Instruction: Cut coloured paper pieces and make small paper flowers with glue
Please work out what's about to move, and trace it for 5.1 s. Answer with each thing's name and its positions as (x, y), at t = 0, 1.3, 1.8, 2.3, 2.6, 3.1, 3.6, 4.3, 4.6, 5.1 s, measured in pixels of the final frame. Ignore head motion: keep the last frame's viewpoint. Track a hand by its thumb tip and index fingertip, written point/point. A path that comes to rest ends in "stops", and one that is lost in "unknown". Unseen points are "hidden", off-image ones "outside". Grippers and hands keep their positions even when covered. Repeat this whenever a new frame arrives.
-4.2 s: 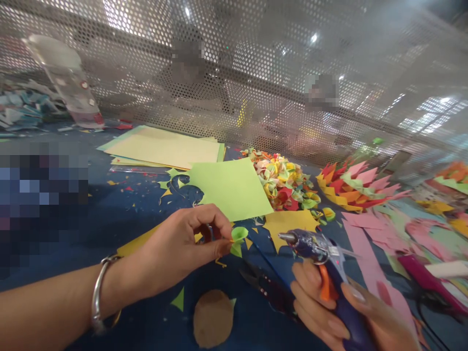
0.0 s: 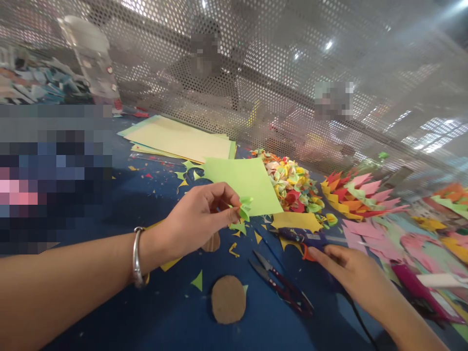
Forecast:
small green paper flower: (244, 208) (248, 222) (251, 225) (252, 227) (253, 226) (253, 229) (255, 229) (253, 232) (250, 227) (254, 222)
thin yellow paper sliver: (234, 251) (262, 231) (259, 231) (259, 234) (263, 234) (263, 234) (260, 232) (257, 234) (261, 232) (262, 229)
left hand: (244, 212)/(236, 211) (238, 226)/(238, 227) (233, 228)/(240, 232) (237, 229)/(242, 234) (236, 231)/(242, 236) (245, 232)/(245, 236) (247, 234)/(245, 237) (242, 235)/(242, 239) (238, 231)/(241, 235) (239, 229)/(242, 236)
right hand: (306, 253)/(328, 277) (273, 240)/(270, 247) (269, 239)/(264, 245) (270, 238)/(264, 246) (268, 239)/(264, 240) (265, 242)/(263, 234) (270, 240)/(262, 241) (268, 241)/(258, 243) (267, 239)/(264, 231) (260, 239)/(261, 246)

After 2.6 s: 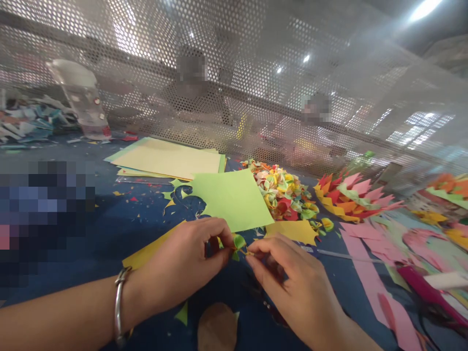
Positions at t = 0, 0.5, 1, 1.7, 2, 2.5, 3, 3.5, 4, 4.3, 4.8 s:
small green paper flower: (238, 244) (238, 247) (239, 247) (238, 250) (236, 244) (238, 239) (238, 242) (234, 223) (286, 177) hidden hidden
yellow rectangular paper sheet: (152, 251) (152, 251) (152, 251) (152, 251) (152, 251) (152, 251) (152, 251) (152, 251) (152, 251) (152, 251) (160, 272)
left hand: (221, 250)/(227, 256) (229, 252)/(230, 256) (232, 253)/(230, 257) (227, 255)/(228, 259) (223, 251)/(227, 255) (222, 249)/(225, 257) (229, 242)/(224, 243) (237, 222)/(226, 232) (287, 176)/(283, 181) (229, 208)/(224, 212) (191, 261)/(190, 224)
right hand: (254, 257)/(249, 258) (250, 260)/(247, 252) (255, 257)/(246, 260) (253, 260)/(242, 263) (253, 256)/(248, 248) (245, 258)/(247, 265) (252, 257)/(249, 266) (246, 264)/(245, 274) (248, 271)/(247, 281) (243, 277)/(245, 288) (235, 288)/(239, 300)

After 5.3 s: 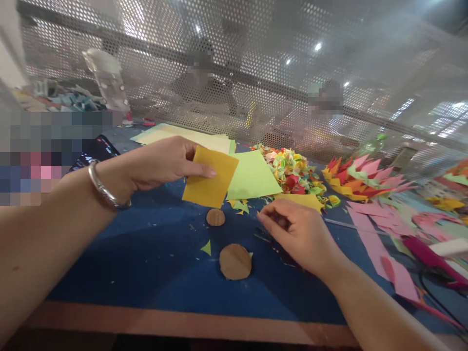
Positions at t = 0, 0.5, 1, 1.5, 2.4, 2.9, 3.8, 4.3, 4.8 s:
yellow rectangular paper sheet: (198, 202) (210, 184) (207, 183) (169, 205) (169, 212) stops
dark red thread snips: (272, 244) (278, 246) (294, 245) (298, 187) (285, 175) (292, 165) (266, 199) (260, 237) (263, 238)
light green paper sheet with cut-outs: (252, 175) (252, 175) (252, 175) (252, 175) (252, 175) (245, 168) (227, 142) (217, 126) (234, 144)
large brown cardboard disc: (235, 261) (235, 261) (235, 261) (235, 261) (235, 261) (235, 261) (235, 261) (235, 261) (251, 213)
right hand: (260, 216)/(263, 226) (274, 251)/(277, 246) (288, 244)/(293, 257) (294, 194)/(301, 193) (276, 183)/(278, 179) (281, 169)/(283, 159) (254, 205)/(253, 197) (232, 258)/(240, 233) (244, 227)/(247, 203)

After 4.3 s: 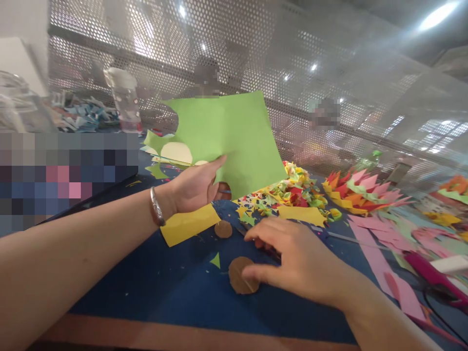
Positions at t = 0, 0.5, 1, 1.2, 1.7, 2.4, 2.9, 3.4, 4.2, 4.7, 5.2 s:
dark red thread snips: (269, 250) (272, 252) (276, 254) (276, 254) (276, 254) (276, 254) (276, 254) (276, 254) (273, 225) (273, 212) (281, 197)
light green paper sheet with cut-outs: (227, 141) (243, 159) (253, 166) (251, 166) (246, 171) (250, 179) (272, 175) (262, 159) (245, 154) (237, 145) hidden
large brown cardboard disc: (244, 275) (259, 225) (259, 217) (259, 216) (258, 219) (254, 201) (259, 204) (249, 190) (243, 184) (242, 178) hidden
left hand: (229, 158)/(243, 167) (241, 172)/(256, 183) (249, 183)/(265, 197) (250, 187)/(266, 199) (263, 215)/(251, 224) (261, 204)/(242, 209) (266, 205)/(256, 205) (261, 195)/(256, 184) (255, 185)/(249, 178) (249, 179)/(247, 179) unknown
right hand: (243, 271)/(249, 245) (253, 240)/(257, 216) (257, 227)/(260, 206) (257, 227)/(260, 206) (255, 230)/(257, 208) (262, 216)/(269, 207) (268, 202)/(278, 225) (277, 204)/(281, 212) (270, 232)/(277, 234) (263, 218)/(262, 215) (282, 197)/(275, 216)

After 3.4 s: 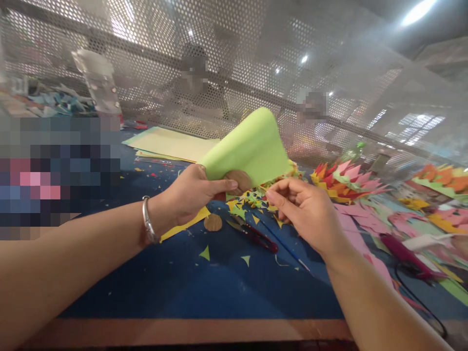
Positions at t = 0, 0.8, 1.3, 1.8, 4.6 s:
dark red thread snips: (256, 236) (261, 216) (261, 204) (267, 188) (273, 197)
light green paper sheet with cut-outs: (249, 150) (232, 145) (223, 136) hidden (260, 164)
large brown cardboard disc: (238, 182) (231, 177) (230, 170) hidden (251, 188)
left hand: (249, 187)/(244, 177) (243, 177)/(237, 171) (237, 171)/(234, 172) unknown
right hand: (265, 195)/(270, 203) (259, 223)/(266, 225) (252, 210)/(251, 207) (269, 188)/(262, 207) (273, 196)/(279, 221)

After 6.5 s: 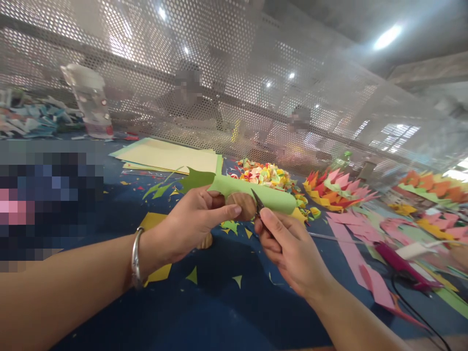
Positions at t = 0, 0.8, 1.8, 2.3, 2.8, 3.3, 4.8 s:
light green paper sheet with cut-outs: (243, 190) (244, 191) (249, 191) (256, 195) (257, 197) (258, 199) (246, 198)
left hand: (250, 208)/(251, 206) (249, 210)/(250, 209) (250, 210)/(244, 212) (247, 208)/(247, 210) (242, 213)/(239, 221) (243, 210)/(238, 220) (245, 211)/(238, 203)
right hand: (262, 207)/(260, 235) (265, 208)/(263, 235) (262, 208)/(267, 238) (260, 211)/(268, 241) (257, 215)/(270, 243) (256, 215)/(270, 242) (259, 214)/(274, 241)

